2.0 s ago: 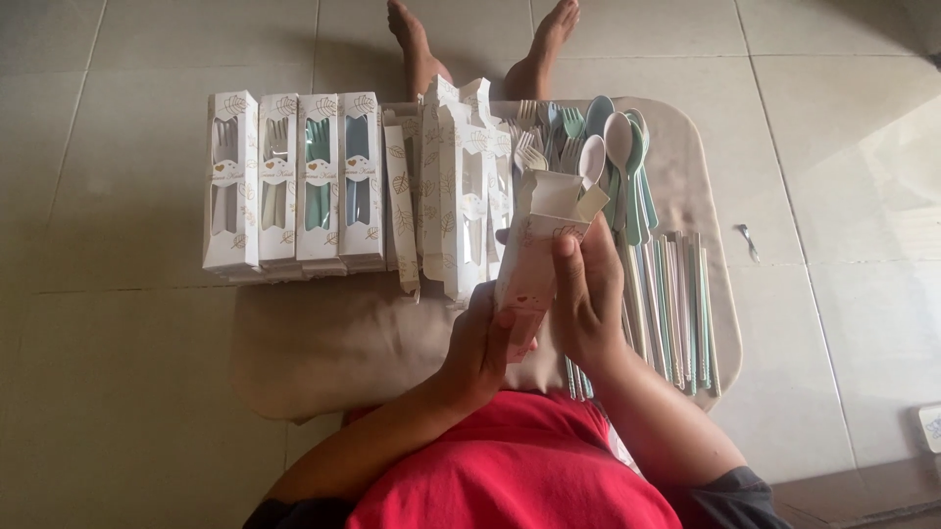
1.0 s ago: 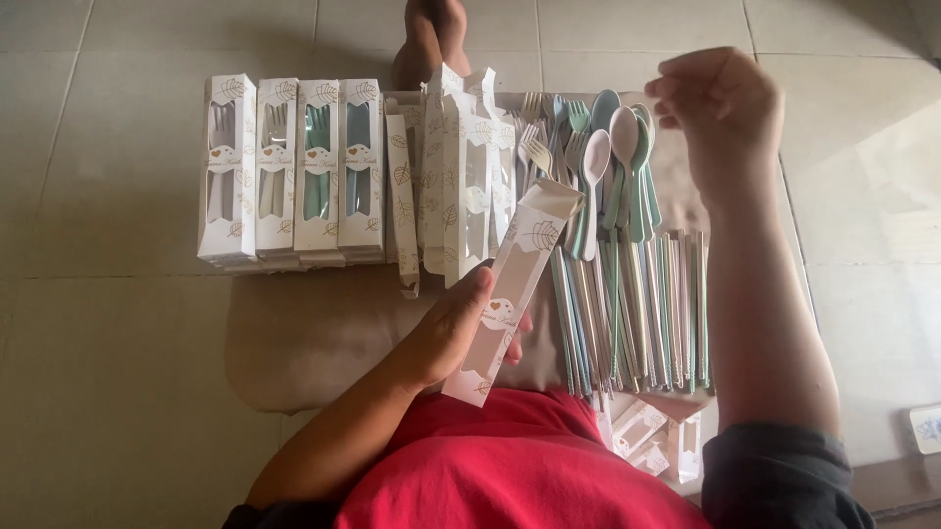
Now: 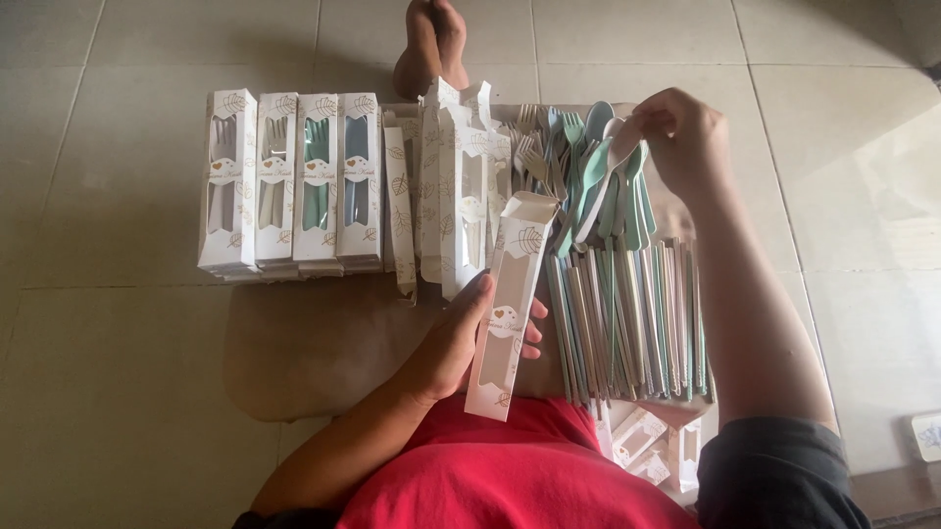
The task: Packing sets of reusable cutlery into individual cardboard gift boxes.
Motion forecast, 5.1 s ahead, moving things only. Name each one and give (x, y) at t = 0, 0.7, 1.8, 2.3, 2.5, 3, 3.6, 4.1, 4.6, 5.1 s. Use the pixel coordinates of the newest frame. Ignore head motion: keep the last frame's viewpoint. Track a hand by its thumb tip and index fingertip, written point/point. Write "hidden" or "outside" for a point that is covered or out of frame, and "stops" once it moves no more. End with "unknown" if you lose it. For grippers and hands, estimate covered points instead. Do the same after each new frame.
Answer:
white windowed gift box: (507, 310) (532, 345) (541, 357) (527, 341) (528, 344) (533, 348) (551, 353) (554, 355) (548, 353) (542, 348)
pale pink spoon: (607, 179) (535, 289) hidden hidden hidden hidden hidden hidden hidden hidden
pale pink chopstick: hidden hidden hidden hidden hidden (682, 312) (743, 218) (587, 263) hidden hidden
left hand: (487, 281)/(535, 276) (519, 298)/(548, 283) (555, 300)/(582, 256) (518, 290)/(555, 274) (521, 292)/(560, 283) (524, 292)/(563, 281) (541, 311)/(583, 297) (553, 317)/(594, 304) (538, 300)/(585, 324) (529, 297)/(575, 301)
right hand: (651, 121)/(635, 118) (568, 223)/(556, 214) (558, 309)/(534, 263) (720, 228)/(703, 212) (715, 246)/(697, 231) (676, 238)/(683, 242) (880, 150)/(884, 158) (620, 200)/(630, 202) (583, 257)/(580, 247) (651, 235)/(644, 236)

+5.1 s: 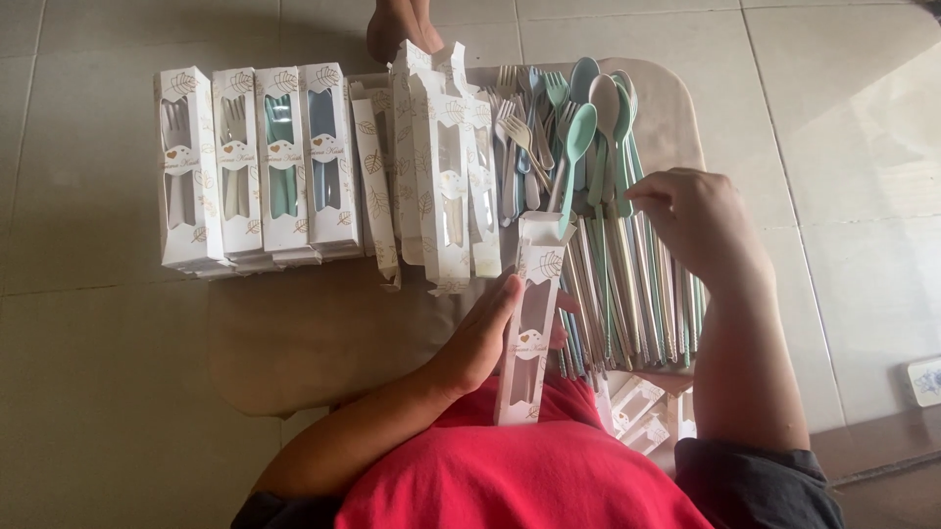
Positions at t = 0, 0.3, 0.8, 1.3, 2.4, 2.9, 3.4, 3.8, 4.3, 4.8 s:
white windowed gift box: (531, 328) (527, 324) (517, 321) (514, 320) (532, 332) (522, 335) (544, 260) (552, 259) (556, 260) (540, 258)
pale pink chopstick: hidden hidden (656, 290) (649, 289) (580, 208) hidden hidden hidden hidden hidden
left hand: (513, 276)/(563, 275) (506, 272)/(557, 274) (494, 265)/(546, 256) (488, 259)/(544, 253) (516, 291)/(566, 277) (513, 296)/(514, 225) (524, 278)/(539, 243) (525, 289)/(519, 250) (528, 286)/(531, 258) (521, 284)/(528, 257)
right hand: (640, 200)/(633, 203) (658, 228)/(676, 242) (650, 239)/(649, 235) (636, 245)/(647, 229) (605, 137)/(605, 103) (549, 264)/(545, 252) (568, 257)/(567, 245) (533, 282)/(538, 253) (573, 263)/(598, 238) (543, 270)/(565, 256)

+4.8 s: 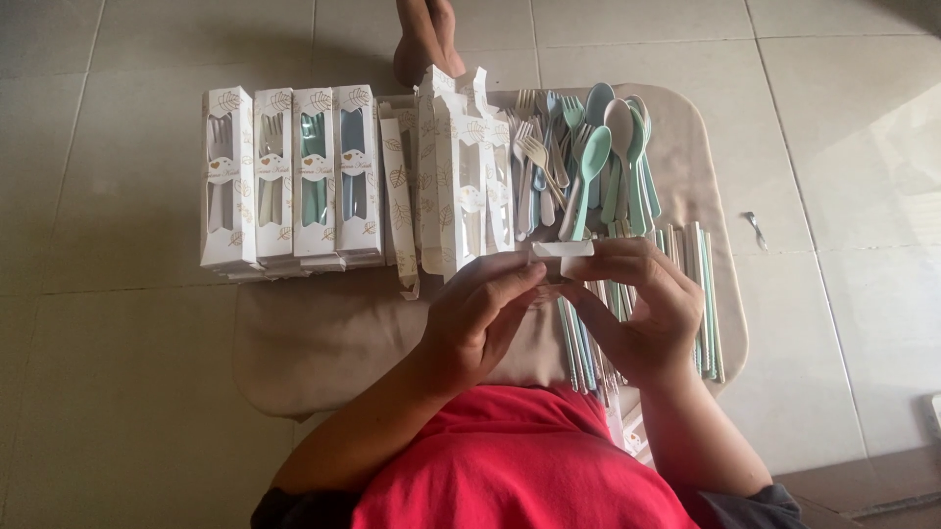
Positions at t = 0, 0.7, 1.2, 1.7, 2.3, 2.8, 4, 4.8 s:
left hand: (537, 296)/(545, 270) (534, 294)/(540, 271) (533, 294)/(534, 269) (529, 290)/(500, 238) (539, 297)/(527, 247) (538, 297)/(528, 248) (530, 299)/(535, 259) (534, 297)/(547, 271)
right hand: (559, 283)/(580, 270) (563, 281)/(573, 273) (568, 278)/(584, 266) (566, 272)/(560, 251) (570, 267)/(561, 265) (571, 264)/(561, 263) (585, 270)/(588, 266) (553, 279)/(553, 269)

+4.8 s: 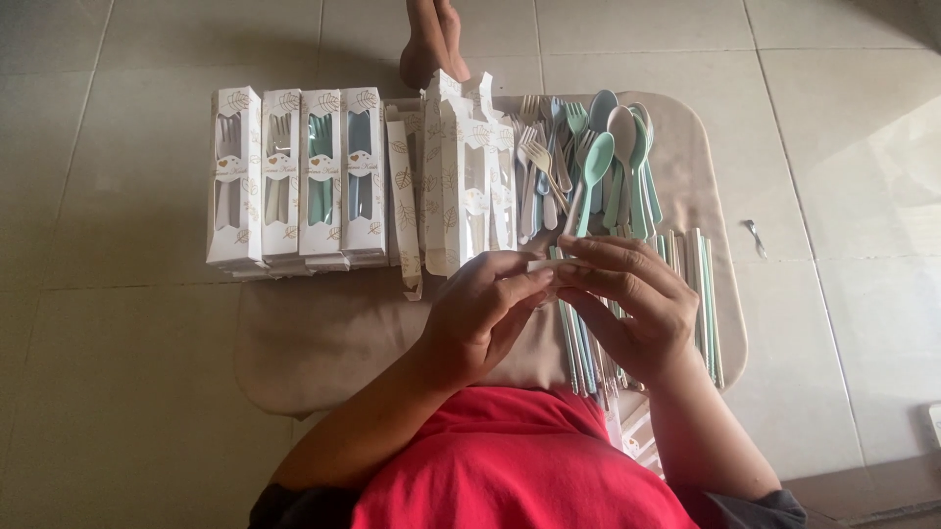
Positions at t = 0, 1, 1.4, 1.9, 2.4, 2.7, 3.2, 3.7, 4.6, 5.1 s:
white windowed gift box: (551, 275) (519, 267) (400, 198) (270, 166) (264, 165) (266, 164) (274, 162) stops
flattened white gift box: (472, 200) (472, 200) (472, 200) (472, 200) (472, 200) (472, 200) (472, 200) (472, 200) (479, 371) (555, 256)
left hand: (540, 299)/(554, 272) (499, 279)/(452, 210) (373, 228)/(361, 177) (254, 169)/(233, 139) (218, 166)/(184, 134) (312, 221)/(239, 152) (308, 210)/(230, 145) (297, 200)/(215, 143) (414, 270)/(506, 295) (548, 298)/(536, 215)
right hand: (560, 281)/(560, 271) (564, 304)/(561, 260) (539, 333)/(536, 291) (568, 319)/(566, 279) (569, 315)/(567, 278) (566, 314)/(562, 279) (568, 314)/(562, 280) (489, 331)/(487, 288) (590, 323)/(597, 304) (589, 264)/(633, 199)

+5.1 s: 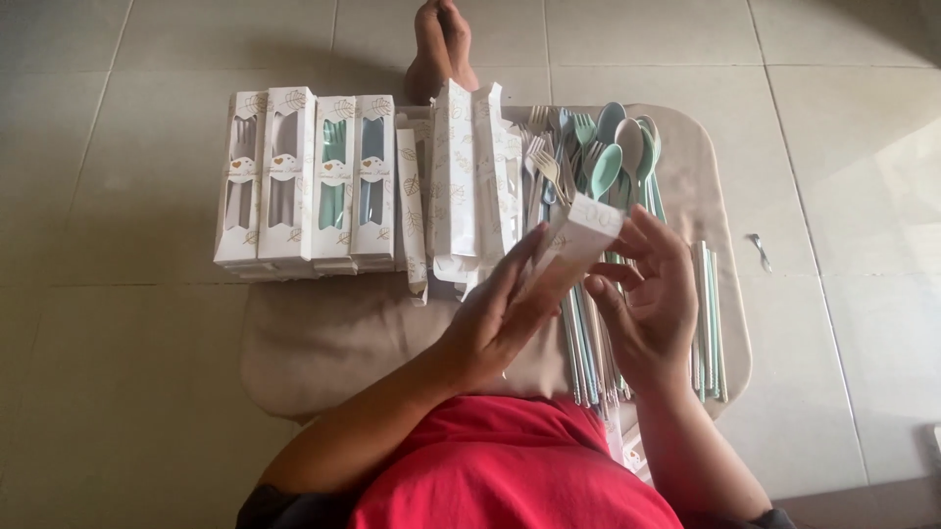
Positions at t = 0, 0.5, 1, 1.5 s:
flattened white gift box: (559, 264) (563, 294) (514, 249) (514, 245)
left hand: (551, 306)/(541, 224) (561, 314)/(561, 248) (534, 284)/(497, 220) (531, 274)/(483, 215)
right hand: (592, 274)/(637, 210) (598, 301)/(664, 211) (533, 325)/(551, 253) (559, 306)/(573, 264)

